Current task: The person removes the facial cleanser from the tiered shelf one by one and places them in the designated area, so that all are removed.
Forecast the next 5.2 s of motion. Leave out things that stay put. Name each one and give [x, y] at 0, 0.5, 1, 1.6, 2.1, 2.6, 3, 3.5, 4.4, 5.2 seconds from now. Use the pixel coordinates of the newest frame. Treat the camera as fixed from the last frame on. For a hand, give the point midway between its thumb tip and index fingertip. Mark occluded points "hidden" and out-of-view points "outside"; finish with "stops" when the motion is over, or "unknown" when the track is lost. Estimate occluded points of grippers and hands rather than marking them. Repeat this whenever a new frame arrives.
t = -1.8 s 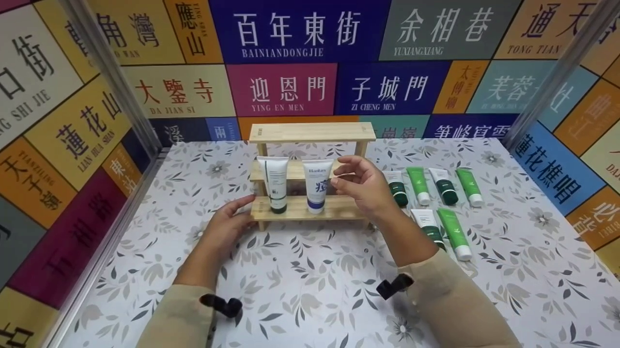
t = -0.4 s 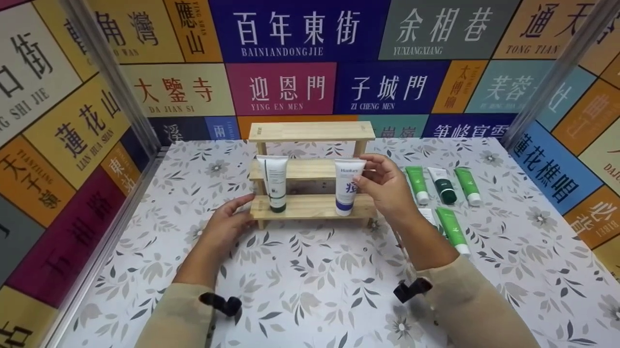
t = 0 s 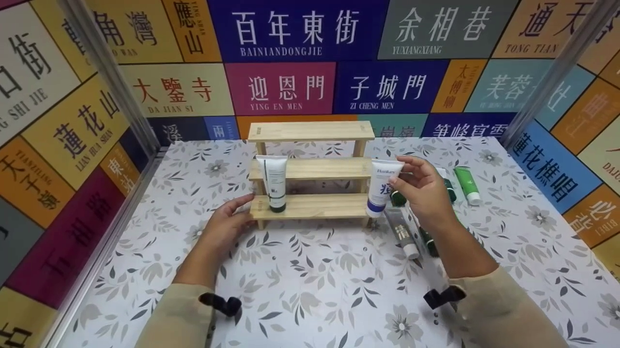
white cleanser tube with blue band: [382, 186] [431, 187] [467, 194] [491, 207] [489, 218] [482, 226] [480, 230] [478, 231] [482, 235] [482, 235]
right hand: [399, 165] [451, 167] [491, 170] [513, 180] [503, 185] [491, 190] [485, 194] [482, 196] [489, 203] [467, 194]

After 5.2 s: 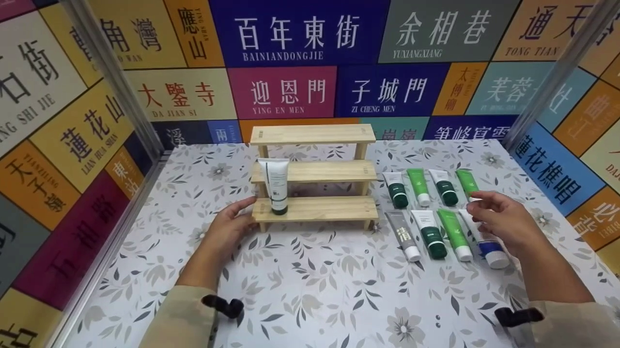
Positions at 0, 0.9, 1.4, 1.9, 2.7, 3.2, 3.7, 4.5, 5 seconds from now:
white cleanser tube with dark green cap: [276, 186] [276, 186] [276, 186] [276, 186] [276, 186] [277, 185] [282, 185] [332, 188] [383, 187]
right hand: [469, 196] [411, 186] [376, 185] [348, 177] [308, 168] [293, 165] [293, 163] [349, 164] [405, 162]

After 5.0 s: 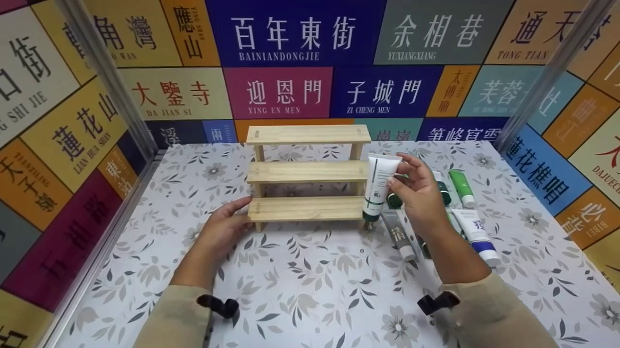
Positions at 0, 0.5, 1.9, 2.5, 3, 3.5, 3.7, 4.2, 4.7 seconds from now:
white cleanser tube with dark green cap: [378, 187] [439, 189] [507, 214] [499, 220] [500, 224] [502, 226] [503, 226] [503, 226] hidden
right hand: [400, 162] [466, 164] [527, 183] [510, 189] [507, 195] [513, 200] [518, 196] [500, 173] [460, 165]

